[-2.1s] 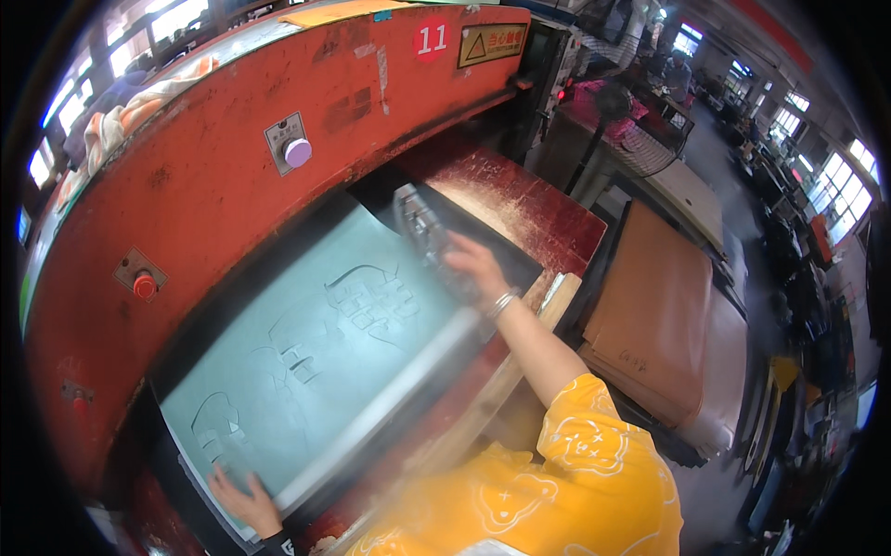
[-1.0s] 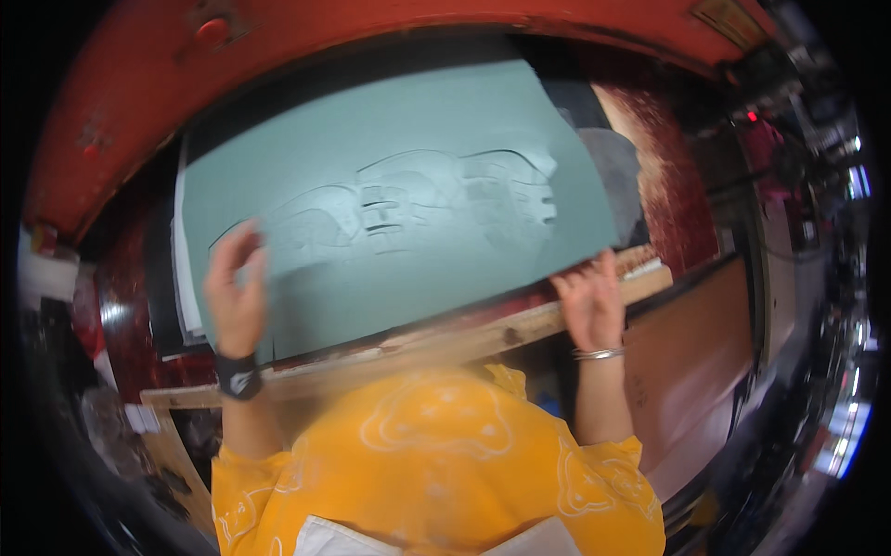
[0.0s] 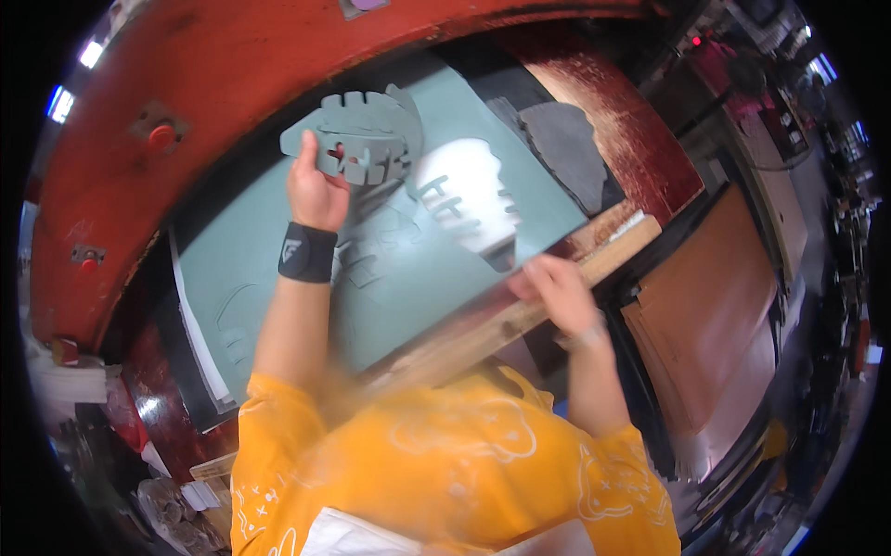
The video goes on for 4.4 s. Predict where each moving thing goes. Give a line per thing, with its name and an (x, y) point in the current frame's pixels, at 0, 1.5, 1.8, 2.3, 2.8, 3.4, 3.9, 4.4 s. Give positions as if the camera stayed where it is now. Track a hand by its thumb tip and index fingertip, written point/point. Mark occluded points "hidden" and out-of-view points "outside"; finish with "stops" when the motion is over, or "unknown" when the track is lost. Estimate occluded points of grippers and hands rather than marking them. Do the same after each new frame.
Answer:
large green sheet: (369, 236) (346, 240) (348, 233) (342, 248) (333, 265) (325, 267) (325, 274) (313, 276)
green slotted cutout bunch: (355, 139) (411, 281) (413, 280) (416, 237) (245, 185) (337, 351) (343, 351) (352, 346)
left hand: (306, 130)/(331, 123) (404, 282)/(419, 264) (414, 283)/(420, 271) (419, 233)/(405, 245) (196, 209)/(219, 185) (338, 377)/(345, 336) (345, 377)/(347, 337) (336, 362)/(342, 339)
right hand: (521, 265)/(517, 277) (439, 291)/(425, 283) (437, 283)/(421, 288) (430, 282)/(426, 293) (397, 343)/(374, 350) (369, 344)/(352, 335) (366, 355)/(353, 338) (342, 362)/(330, 361)

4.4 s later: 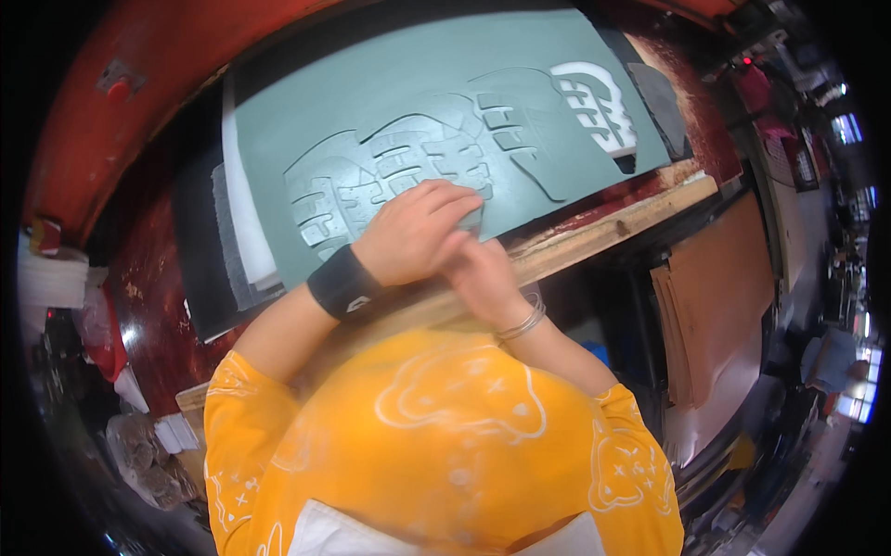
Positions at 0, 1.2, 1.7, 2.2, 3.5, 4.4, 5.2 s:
large green sheet: (432, 139) (443, 139) (428, 146) (443, 144) (451, 122) stops
green slotted cutout bunch: (466, 220) (456, 205) (272, 116) (247, 123) hidden (374, 85) (196, 239)
left hand: (456, 229)/(476, 200) (448, 203)/(458, 187) (236, 173)/(278, 148) (197, 124)/(221, 110) unknown
right hand: (456, 234)/(442, 231) (452, 235)/(438, 230) (407, 274)/(379, 273) (400, 269)/(388, 274) (398, 173)/(403, 124) (464, 196)/(439, 151) (535, 144)/(522, 123)

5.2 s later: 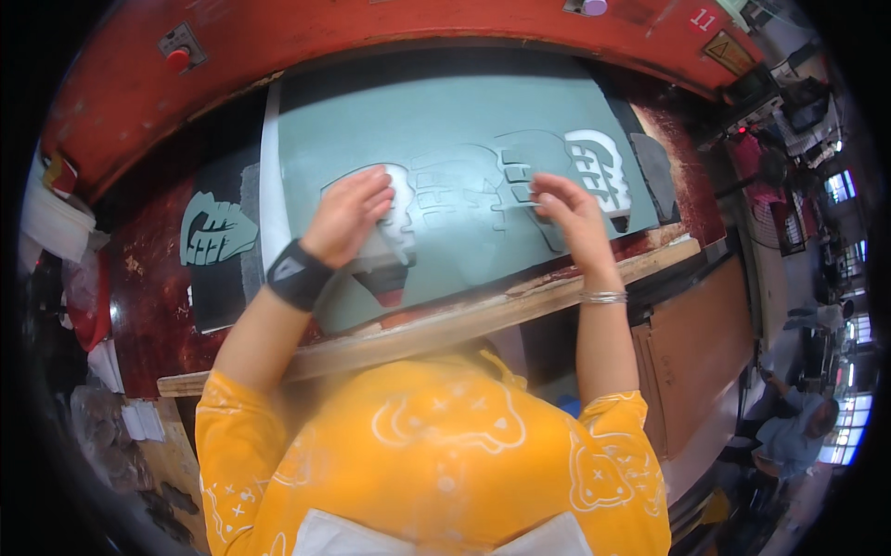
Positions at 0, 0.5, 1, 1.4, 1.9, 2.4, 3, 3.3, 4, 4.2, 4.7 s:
large green sheet: (445, 174) (458, 154) (450, 142) (454, 149) (454, 141) (449, 142) stops
green slotted cutout: (457, 195) (445, 189) (458, 205) (490, 229) (451, 204) (458, 211) (450, 209) (451, 198) (460, 207) (472, 216) (448, 220)
left hand: (367, 170)/(380, 167) (404, 141)/(414, 147) (403, 142)/(426, 144) (422, 161)/(433, 167) (430, 173)/(439, 159) (439, 204)/(452, 183) (422, 165)/(438, 169) (414, 149)/(428, 160) (435, 178)/(442, 191) (435, 184)/(430, 195) (454, 177)/(457, 184)
right hand: (545, 199)/(536, 179) (484, 171)/(482, 147) (527, 161)/(526, 152) (664, 275)/(668, 264) (468, 188)/(474, 200) (508, 153)/(510, 154) (447, 167)/(458, 164) (437, 249)/(446, 247) (484, 163)/(488, 163) (532, 167)/(530, 169) (464, 240)/(463, 232)

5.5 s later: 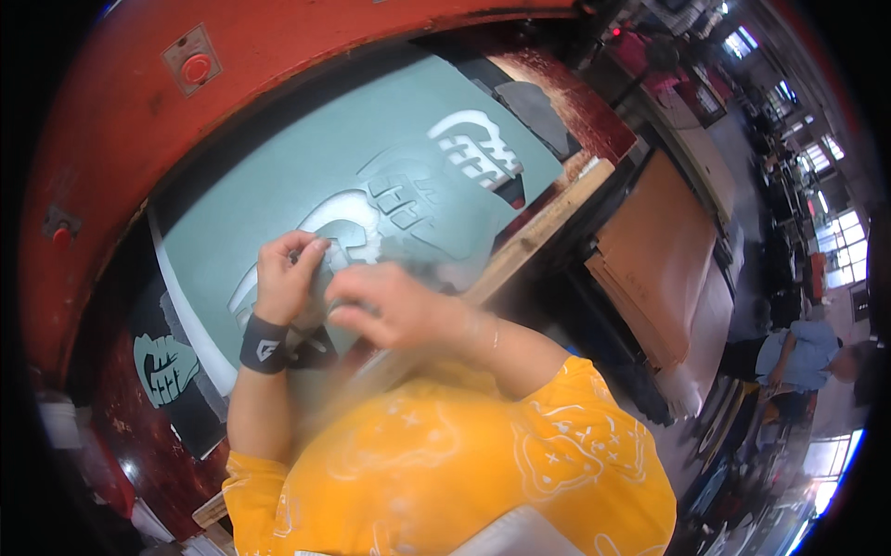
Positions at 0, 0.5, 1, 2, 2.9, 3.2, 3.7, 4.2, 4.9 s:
large green sheet: (334, 188) (303, 200) (361, 178) (364, 172) (371, 176) (366, 185) (319, 209) (314, 213) (318, 220)
green slotted cutout: (331, 271) (334, 281) (375, 264) (351, 249) (334, 257) (354, 280) (401, 290) (366, 290) (386, 295)
left hand: (323, 243)/(323, 244) (327, 243)/(335, 238) (302, 235)/(298, 242) (284, 237)/(286, 241) (292, 233)/(294, 230) (302, 235)/(305, 219) (371, 268)/(370, 249) (346, 274)/(349, 271) (310, 323)/(307, 312)
right hand: (341, 318)/(342, 306) (367, 311)/(362, 304) (314, 335)/(317, 318) (314, 279)/(331, 274) (341, 297)/(341, 284) (358, 325)/(354, 314) (415, 275)/(400, 271) (364, 306)/(369, 277) (387, 279)/(386, 275)

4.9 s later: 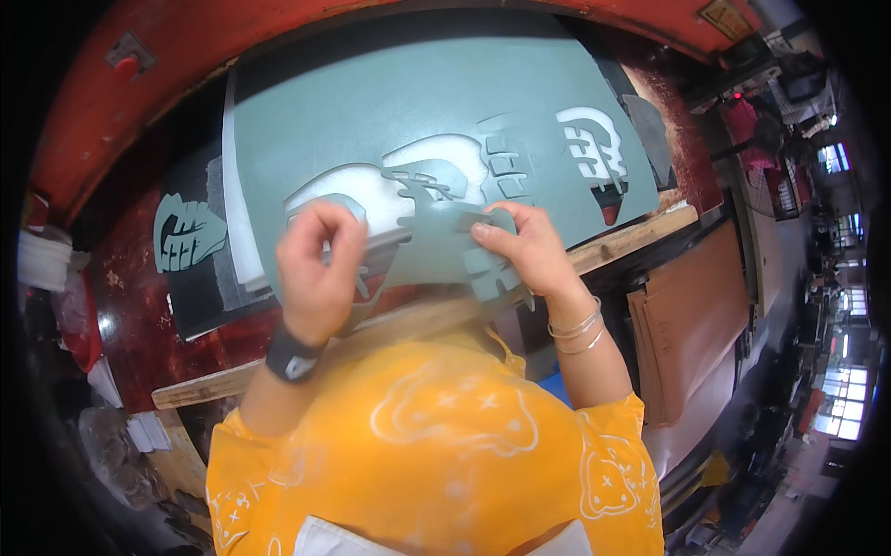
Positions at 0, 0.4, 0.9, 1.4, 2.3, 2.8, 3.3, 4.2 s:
large green sheet: (432, 139) (414, 150) (415, 154) (422, 149) (430, 134) (424, 133) (389, 128) (339, 158)
green slotted cutout: (466, 243) (443, 235) (471, 246) (468, 221) (456, 206) (430, 215) (427, 167) (460, 142)
left hand: (382, 239)/(382, 227) (423, 267)/(442, 248) (441, 255)/(458, 255) (436, 270)/(448, 257) (433, 190)/(425, 197) (405, 192)/(407, 194) (391, 145)/(385, 153) (421, 139)/(412, 152)
right hand: (476, 227)/(474, 223) (459, 234)/(447, 227) (491, 257)/(476, 239) (502, 146)/(485, 143) (472, 207)/(464, 178) (438, 219)/(440, 207) (431, 160)/(439, 148) (454, 139)/(450, 129)

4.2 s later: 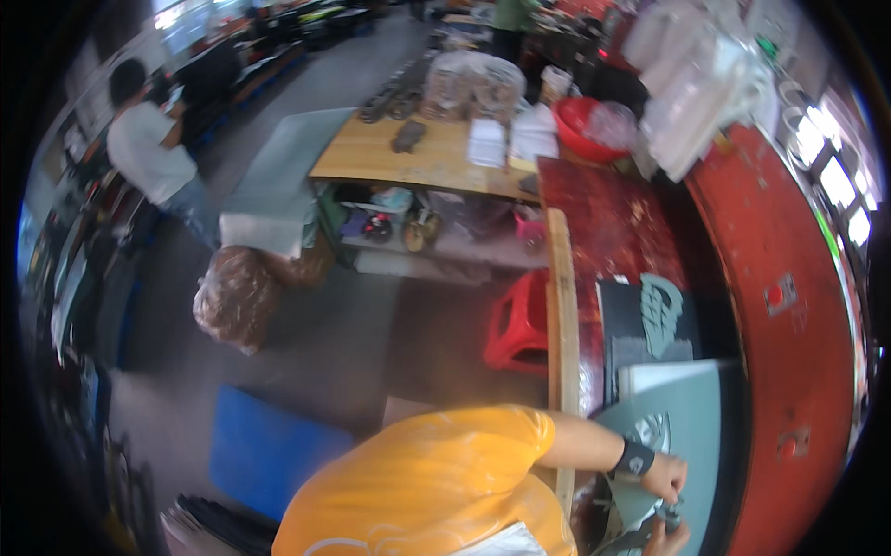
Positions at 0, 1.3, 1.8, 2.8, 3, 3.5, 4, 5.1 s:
large green sheet: (668, 445) (657, 497) (657, 497) (657, 497) (657, 497) (651, 524) (648, 526) (645, 518)
green slotted cutout: (661, 521) (677, 488) (717, 412) (659, 309) (666, 317) stops
green slotted cutout: (657, 552) (657, 552) (657, 552) (657, 552) (657, 552) outside outside outside
left hand: (671, 499)/(662, 493) (678, 437)/(714, 454) (732, 394)/(743, 392) (637, 353)/(663, 342) (674, 359)/(697, 357) outside (650, 546)/(657, 530) (648, 543)/(655, 542)
right hand: (660, 518)/(664, 515) (713, 475)/(697, 455) (710, 483)/(709, 469) (631, 551)/(637, 547) outside outside outside outside

